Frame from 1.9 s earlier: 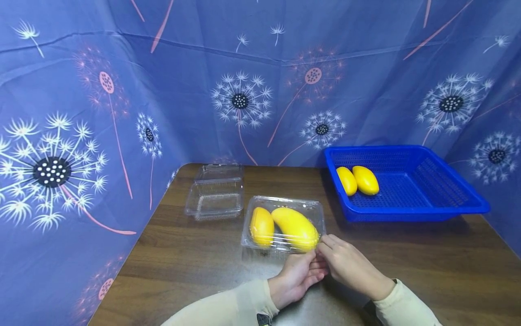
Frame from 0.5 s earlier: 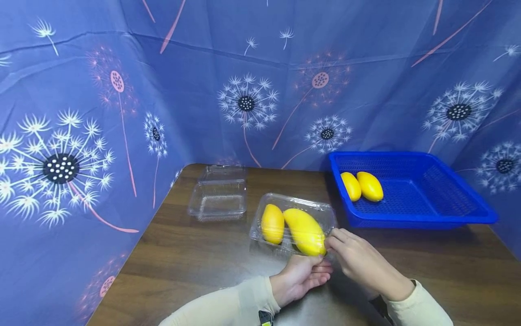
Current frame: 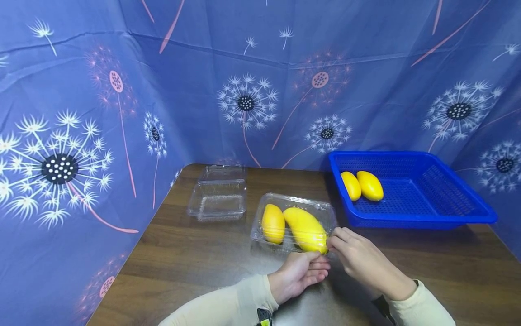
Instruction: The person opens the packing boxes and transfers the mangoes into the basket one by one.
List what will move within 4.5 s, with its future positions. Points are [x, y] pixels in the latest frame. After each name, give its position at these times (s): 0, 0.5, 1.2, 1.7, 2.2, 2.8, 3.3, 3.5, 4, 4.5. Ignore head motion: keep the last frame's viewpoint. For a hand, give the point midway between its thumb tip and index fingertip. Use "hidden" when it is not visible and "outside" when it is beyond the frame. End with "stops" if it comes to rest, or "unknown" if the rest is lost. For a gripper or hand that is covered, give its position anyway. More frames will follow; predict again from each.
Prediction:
left hand: [331, 260] [328, 258] [318, 253] [310, 250] [300, 248] [289, 246] stops
right hand: [336, 249] [336, 246] [338, 243] [341, 243] [340, 239] [345, 240] [346, 245] [342, 249] [336, 247] [316, 242]

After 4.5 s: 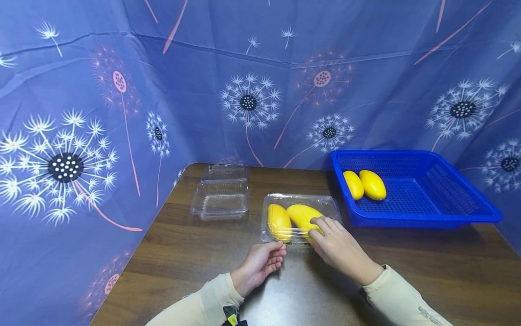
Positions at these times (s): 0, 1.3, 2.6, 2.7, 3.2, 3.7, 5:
left hand: [289, 247] [289, 247] [290, 250] [290, 250] [293, 252] [286, 251] [273, 238]
right hand: [318, 241] [290, 238] [305, 228] [310, 227] [313, 225] [312, 224] [314, 228]

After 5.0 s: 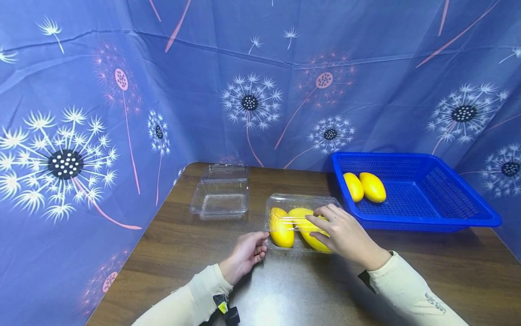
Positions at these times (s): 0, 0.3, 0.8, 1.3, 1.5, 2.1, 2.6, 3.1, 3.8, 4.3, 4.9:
clear plastic clamshell box: [305, 223] [305, 223] [305, 223] [304, 224] [304, 223] [303, 217] [302, 209] [301, 207] [303, 207] [303, 214] [302, 215]
left hand: [273, 239] [271, 234] [273, 226] [271, 228] stops
right hand: [314, 230] [315, 228] [311, 227] [314, 227] [315, 223] [317, 191] [313, 166] [310, 159] [308, 162] [310, 169] [307, 175]

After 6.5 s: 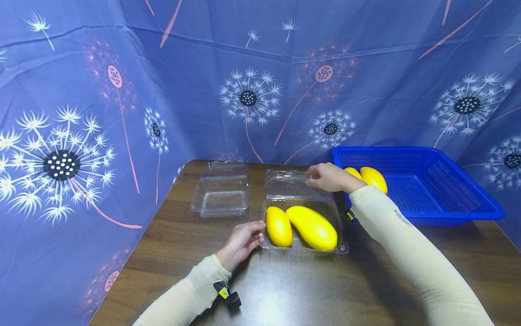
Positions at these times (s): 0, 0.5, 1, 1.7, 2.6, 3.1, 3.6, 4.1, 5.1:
clear plastic clamshell box: [302, 212] [302, 212] [302, 212] [301, 212] [300, 213] [300, 213] [299, 213] [296, 212] [291, 207]
right hand: [311, 180] [317, 185] [321, 188] [329, 197] [345, 223] [349, 232] [344, 237] [339, 235] [338, 225]

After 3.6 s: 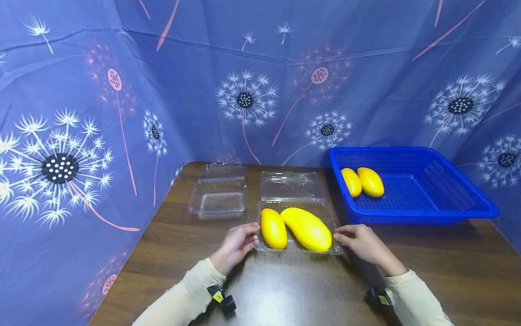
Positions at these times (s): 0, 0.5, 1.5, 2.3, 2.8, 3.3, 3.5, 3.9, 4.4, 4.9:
clear plastic clamshell box: [296, 214] [293, 212] [289, 207] stops
small yellow mango: [273, 228] [273, 228] [273, 228] [273, 228] [273, 228] [273, 228] [273, 228] [273, 228] [266, 222] [264, 221]
right hand: [341, 236] [336, 235] [335, 225] [330, 222] [317, 221] [296, 222] [288, 225] [281, 232] [273, 225] [270, 224]

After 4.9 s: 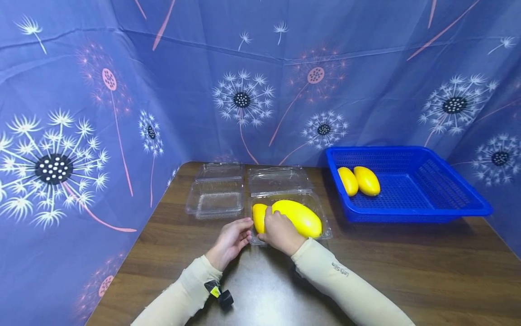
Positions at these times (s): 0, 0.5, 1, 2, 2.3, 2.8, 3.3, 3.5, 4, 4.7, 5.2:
small yellow mango: [261, 220] [260, 220] [260, 220] [263, 221] [263, 221] [264, 220] [266, 214] [269, 211] [274, 205] [283, 195] [292, 188]
right hand: [267, 224] [268, 224] [267, 224] [268, 223] [269, 222] [270, 222] [271, 214] [273, 212] [280, 205] [290, 196] [298, 190]

